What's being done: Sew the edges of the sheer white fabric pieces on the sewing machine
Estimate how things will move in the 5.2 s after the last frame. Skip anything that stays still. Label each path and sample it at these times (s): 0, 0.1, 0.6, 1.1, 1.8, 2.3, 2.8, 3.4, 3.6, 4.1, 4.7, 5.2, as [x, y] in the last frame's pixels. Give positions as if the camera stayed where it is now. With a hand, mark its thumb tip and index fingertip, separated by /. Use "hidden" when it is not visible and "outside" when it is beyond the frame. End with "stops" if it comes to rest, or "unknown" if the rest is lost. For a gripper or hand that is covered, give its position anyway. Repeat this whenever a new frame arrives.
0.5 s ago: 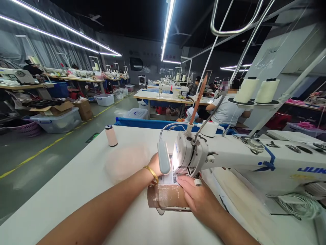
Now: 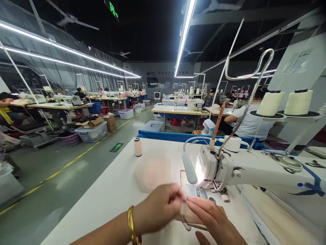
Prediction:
sheer white fabric piece: [187, 212] [187, 228] [147, 176] [150, 172] [153, 171] [162, 170] stops
sheer white fabric layers: hidden hidden hidden hidden hidden [256, 204] [253, 216] outside outside [210, 243] [204, 236] [198, 215]
left hand: [179, 205]/[183, 204] [182, 231]/[190, 238] [142, 158]/[144, 162] [140, 158]/[142, 156] [150, 178]/[150, 157] unknown
right hand: [195, 228]/[186, 205] [185, 237]/[180, 200] [160, 161]/[164, 169] [161, 153]/[162, 156] [158, 170]/[161, 163] [246, 225]/[238, 222] [271, 228]/[260, 218] [234, 237]/outside [243, 231]/[239, 235] [222, 234]/[214, 233] [266, 229]/[252, 226] [196, 209]/[199, 206]

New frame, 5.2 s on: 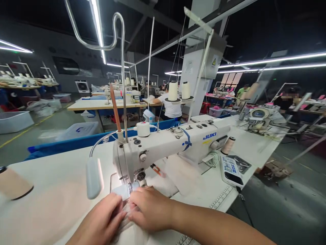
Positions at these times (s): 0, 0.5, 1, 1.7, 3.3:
sheer white fabric layers: [130, 225] [131, 232] [132, 234] [130, 243] [139, 233]
left hand: [126, 210]/[116, 220] [126, 211]/[122, 216] [131, 210]/[120, 226] [133, 213]/[123, 217] [126, 211]/[132, 220]
right hand: [127, 220]/[130, 213] [135, 215]/[130, 207] [130, 210]/[133, 211] [133, 209]/[135, 217] [145, 201]/[138, 210]

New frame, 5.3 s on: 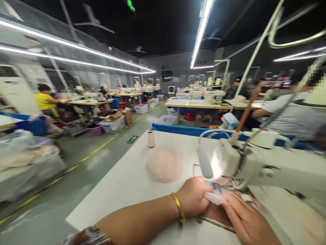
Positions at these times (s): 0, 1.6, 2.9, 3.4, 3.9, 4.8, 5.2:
sheer white fabric layers: [215, 199] [219, 209] [214, 200] [217, 194] [217, 203] [217, 200] [216, 196]
left hand: [209, 199]/[213, 204] [218, 209]/[217, 215] [207, 204]/[204, 203] [211, 192]/[212, 204] [207, 204]/[214, 217] [206, 199]/[213, 208] [209, 191]/[212, 200]
right hand: [229, 203]/[221, 204] [221, 221]/[234, 231] unknown

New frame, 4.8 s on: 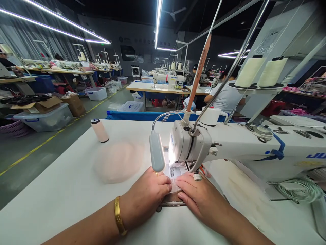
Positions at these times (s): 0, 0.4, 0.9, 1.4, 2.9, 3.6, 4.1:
sheer white fabric layers: [174, 186] [173, 181] [173, 179] [171, 186] [174, 191] [173, 186] [172, 177]
left hand: [164, 189]/[170, 195] [167, 180]/[170, 187] [169, 180]/[168, 185] [164, 187]/[160, 196] [170, 195]/[172, 205] [165, 188]/[165, 200] [166, 177]/[168, 182]
right hand: [182, 191]/[176, 192] [182, 187]/[176, 182] [182, 184]/[175, 177] [179, 197]/[176, 201] [187, 194]/[177, 200] [187, 191]/[175, 194] [190, 185]/[175, 181]

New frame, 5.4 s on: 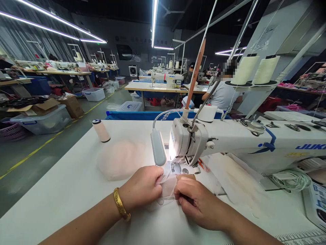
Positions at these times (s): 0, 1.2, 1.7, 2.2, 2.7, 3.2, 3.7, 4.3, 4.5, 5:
sheer white fabric layers: [167, 187] [166, 185] [159, 202] [162, 205] [164, 203] [159, 199] [163, 200] [162, 204] [163, 201] [167, 199]
orange thread snips: [202, 164] hidden [196, 163] [179, 183] [183, 177] [210, 170] stops
left hand: [153, 188]/[154, 186] [169, 169]/[166, 177] [167, 189]/[165, 196] [170, 190]/[167, 199] [171, 190]/[165, 202] [169, 178]/[162, 179] [166, 184]/[166, 178] [174, 182]/[168, 185] [177, 173]/[167, 182] [175, 188]/[167, 189]
right hand: [182, 197]/[181, 204] [196, 163]/[191, 163] [198, 165]/[195, 169] [179, 186]/[178, 187] [185, 178]/[187, 188] [174, 198]/[171, 191] [178, 195]/[172, 202] [168, 201]/[177, 197] [171, 194]/[174, 193] [177, 189]/[180, 198]

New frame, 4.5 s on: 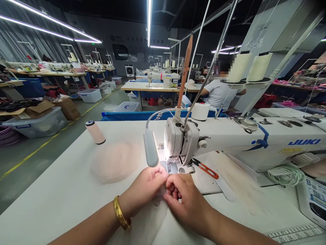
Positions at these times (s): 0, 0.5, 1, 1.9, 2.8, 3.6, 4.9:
sheer white fabric layers: [158, 203] [163, 201] [165, 200] [165, 205] [166, 204] [170, 198] [171, 188]
left hand: [172, 174]/[163, 183] [171, 189]/[163, 190] [171, 186]/[168, 194] [170, 189]/[164, 189] [166, 186]/[159, 191] [164, 180]/[168, 189] [164, 175]/[170, 179]
right hand: [167, 196]/[170, 194] [172, 190]/[176, 199] [171, 183]/[172, 188] [172, 185]/[175, 193] [173, 183]/[174, 190] [178, 180]/[171, 185] [178, 176]/[171, 173]

